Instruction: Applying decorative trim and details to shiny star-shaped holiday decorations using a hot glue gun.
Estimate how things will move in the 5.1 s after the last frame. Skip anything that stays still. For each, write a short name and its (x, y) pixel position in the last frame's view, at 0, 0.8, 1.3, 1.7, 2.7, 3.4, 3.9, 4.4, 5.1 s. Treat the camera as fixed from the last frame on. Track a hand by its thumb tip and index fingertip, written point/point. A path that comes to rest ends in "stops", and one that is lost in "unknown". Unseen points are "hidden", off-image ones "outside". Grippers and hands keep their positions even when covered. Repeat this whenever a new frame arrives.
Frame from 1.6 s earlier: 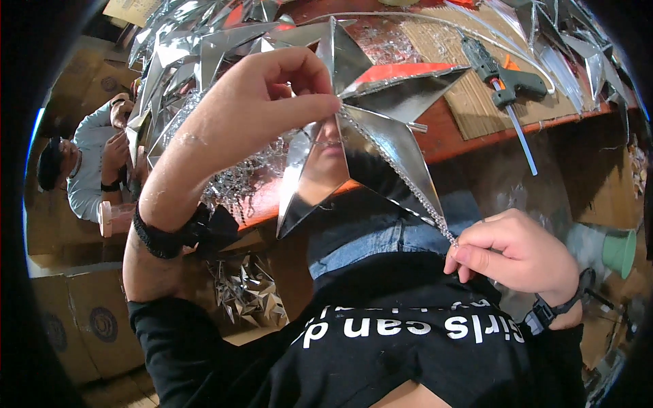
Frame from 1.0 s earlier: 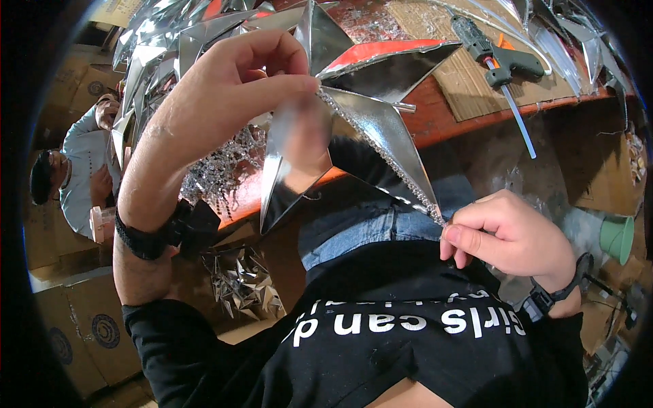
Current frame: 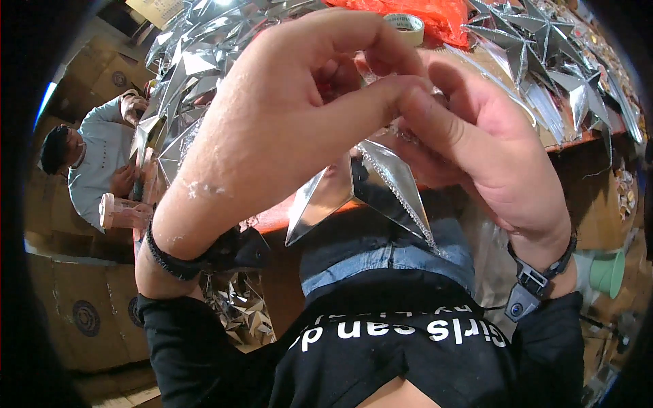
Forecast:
large shiny silver star: (357, 141) (327, 142) stops
silver beaded trim strand: (401, 197) (341, 214) stops
silver beaded trim strand: (408, 131) (376, 188) (452, 147) (480, 202) (405, 154) (394, 149) (399, 158) (405, 159) (406, 156)
left hand: (403, 67)/(411, 69) (260, 116)/(259, 117) (296, 153)/(303, 139) (383, 205)/(393, 179) (337, 143)/(331, 150) (327, 140)/(312, 136) (329, 146)/(314, 138) (335, 142)/(319, 141) (334, 141)/(318, 142)
right hand: (430, 93)/(371, 55) (420, 202)/(421, 201) (563, 155)/(558, 166) (644, 190)/(629, 188) (471, 165)/(467, 163) (456, 154)/(444, 124) (470, 176)/(469, 153) (477, 181)/(483, 168) (485, 175)/(489, 168)

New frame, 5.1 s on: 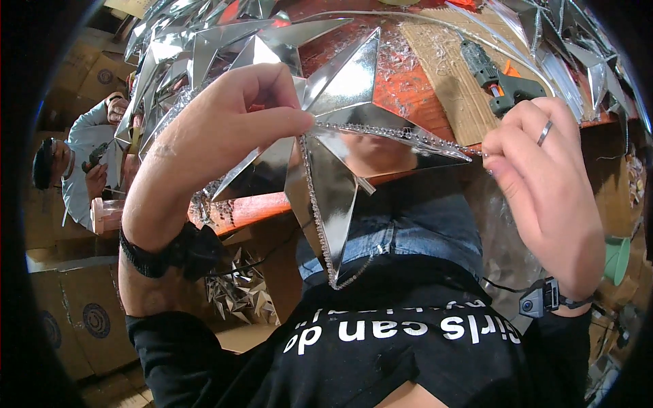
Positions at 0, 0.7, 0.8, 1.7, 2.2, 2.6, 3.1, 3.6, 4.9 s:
large shiny silver star: (305, 124) (305, 124) (305, 124) (305, 124) (280, 116) (292, 107) stops
dark green hot glue gun: (492, 82) (492, 82) (492, 82) (492, 82) (520, 61) (411, 93) (260, 138) (217, 179) (349, 232)
silver beaded trim strand: (316, 208) (316, 208) (316, 208) (316, 208) (375, 132) (389, 96) stops
silver beaded trim strand: (401, 135) (399, 140) (398, 140) (393, 141) (321, 64) (300, 63) stops
left hand: (308, 120)/(289, 123) (300, 120)/(277, 117) (299, 119)/(276, 116) (222, 167)/(232, 113) (299, 264)/(273, 200) (294, 241)/(291, 243) (184, 207)/(193, 209) (195, 193)/(188, 189) (195, 192)/(185, 188)
right hand: (504, 162)/(510, 155) (483, 164)/(493, 202) (479, 161)/(489, 199) (538, 143)/(528, 128) (534, 90)/(526, 52) (473, 192)/(468, 74) (408, 221)/(443, 102) (447, 272)/(453, 130) (468, 205)/(487, 179)

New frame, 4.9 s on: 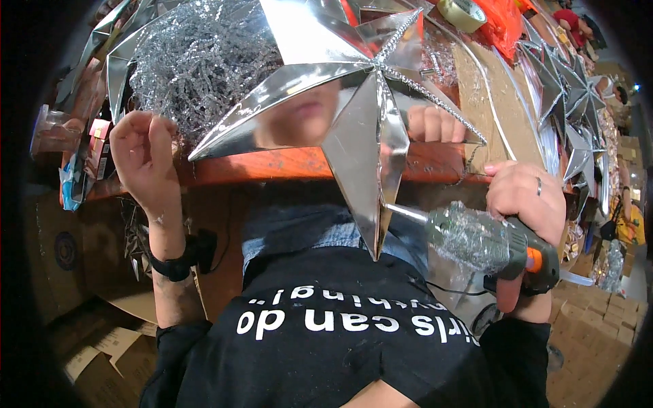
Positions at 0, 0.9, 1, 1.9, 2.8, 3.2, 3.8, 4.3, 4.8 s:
large shiny silver star: (377, 64) (396, 88) (406, 90) (412, 84) stops
dark green hot glue gun: (488, 243) (545, 190) (536, 186) (499, 236) (489, 259) (478, 288) (451, 319) (487, 256) (464, 309)
silver beaded trim strand: (436, 98) (439, 83) (443, 80) stops
silver beaded trim strand: (399, 34) (375, 40) (378, 47) stops
left hand: (156, 121)/(145, 113) (303, 214)/(273, 216) (331, 221)/(311, 225) (284, 198)/(277, 187) (268, 185)/(277, 184) (280, 178)/(283, 168) (273, 172)/(274, 160) (270, 178)/(282, 170) (272, 197)/(286, 195)
right hand: (486, 228)/(502, 211) (489, 275)/(524, 165) (488, 281)/(520, 167) (461, 321)/(515, 212) (448, 329)/(502, 234) (443, 336)/(500, 255) (463, 305)/(472, 279) (446, 328)/(494, 229) (442, 329)/(484, 280)

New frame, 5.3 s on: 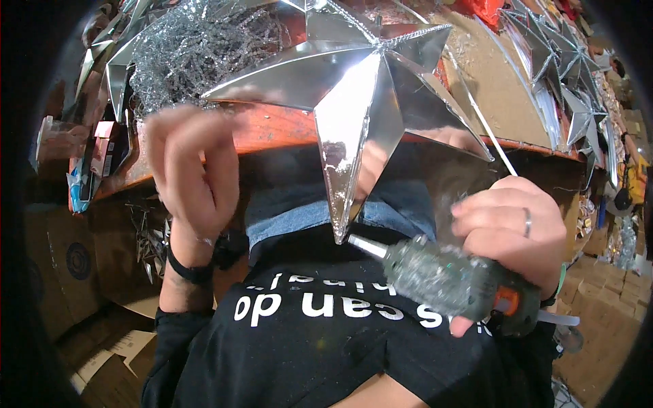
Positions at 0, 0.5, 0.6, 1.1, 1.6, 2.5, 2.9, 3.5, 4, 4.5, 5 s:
large shiny silver star: (379, 47) (381, 38) (389, 39) (390, 47) (394, 49) (396, 40) (397, 40) (394, 38) stops
dark green hot glue gun: (454, 280) (581, 164) (564, 160) (490, 124) (486, 193) (458, 264) (452, 229) (448, 281) (552, 106) (496, 82) (496, 82)
silver beaded trim strand: (415, 35) (371, 4) (366, 5) (360, 6) (368, 15) (379, 19) (384, 23) (384, 25) (357, 2) stops
silver beaded trim strand: (351, 17) (297, 33) (299, 46) (301, 56) (304, 59) (302, 51) (304, 49) (302, 47) (283, 54) stops
left hand: (225, 129)/(233, 120) (341, 199)/(341, 163) (361, 208)/(368, 177) (254, 126)/(267, 111) (234, 98)/(241, 88) (243, 94)/(252, 80) (243, 96)/(248, 82) (246, 92)/(248, 78) (201, 113)/(177, 98) (205, 116)/(201, 106) unknown
right hand: (468, 269)/(477, 246) (563, 247)/(576, 132) (535, 266)/(564, 134) (468, 214)/(504, 118) (457, 274)/(499, 170) (472, 276)/(492, 227) (437, 248)/(487, 205) (472, 277)/(483, 241) (542, 113)/(557, 87) (550, 107)/(548, 75) (611, 89)/(615, 85)

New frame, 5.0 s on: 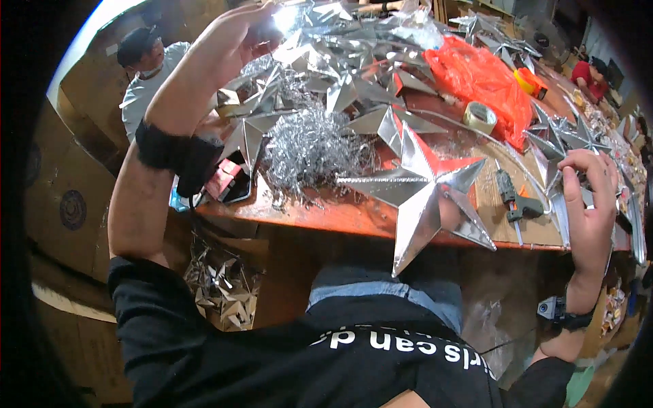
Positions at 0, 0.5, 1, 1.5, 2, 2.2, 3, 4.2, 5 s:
silver beaded trim strand: hidden hidden (497, 226) (478, 211) (489, 199) (480, 201) (472, 208) (474, 213) (474, 198)
silver beaded trim strand: hidden hidden (501, 234) (509, 244) (538, 259) (528, 253) (521, 265) (515, 263) (540, 268)
left hand: (270, 4)/(283, 12) (515, 8)/(503, 24) (432, 210)/(429, 204) (409, 196)/(407, 193) (432, 169)/(435, 164) (423, 164)/(427, 156) (430, 176)/(438, 160) (426, 176)/(435, 155) (378, 202)/(379, 182)
right hand: (570, 175)/(575, 170) (620, 110)/(583, 26) (518, 251)/(513, 257) (524, 244)/(524, 247) (536, 261)/(540, 261) (521, 259)/(525, 260) (515, 269)/(518, 271) (507, 266)/(508, 268) (579, 247)/(568, 243)

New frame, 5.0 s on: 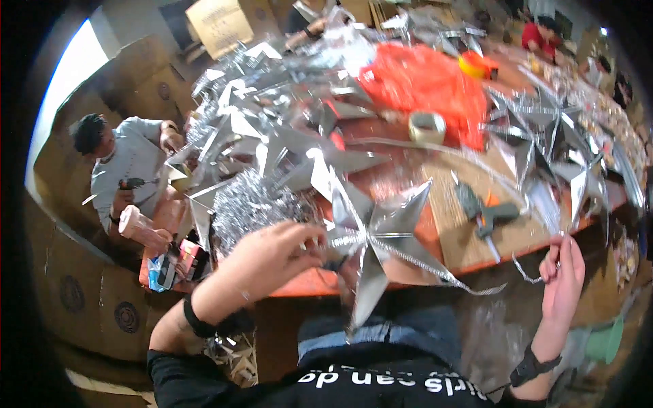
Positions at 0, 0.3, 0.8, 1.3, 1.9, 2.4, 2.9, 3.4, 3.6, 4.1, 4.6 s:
silver beaded trim strand: (349, 201) (349, 201) (349, 201) (349, 201) (345, 220) hidden hidden hidden hidden hidden hidden
silver beaded trim strand: (340, 242) (340, 242) (340, 242) (340, 242) (368, 268) (336, 276) stops
silver beaded trim strand: (423, 266) (423, 266) (423, 266) (423, 266) (404, 195) (409, 217) stops
silver beaded trim strand: (527, 275) (454, 282) (403, 269) (373, 254) (390, 240) (381, 243) (402, 241) (399, 280) (403, 279) (400, 277) (398, 273)
left hand: (319, 262)/(317, 239) (312, 277)/(311, 239) (360, 279)/(382, 257) (332, 252)/(328, 247) (344, 257)/(353, 262) (330, 232)/(328, 239) (341, 228)/(343, 231) (356, 235)/(344, 232) stops
right hand: (569, 240)/(555, 239) (542, 241)/(523, 249) (417, 279)/(427, 266) (409, 263)/(415, 273) (419, 227)/(419, 240) (417, 250)/(419, 252) (447, 254)/(457, 259) (432, 343)/(441, 340) (437, 337)/(442, 342) (434, 325)/(446, 335) (431, 323)/(444, 334)

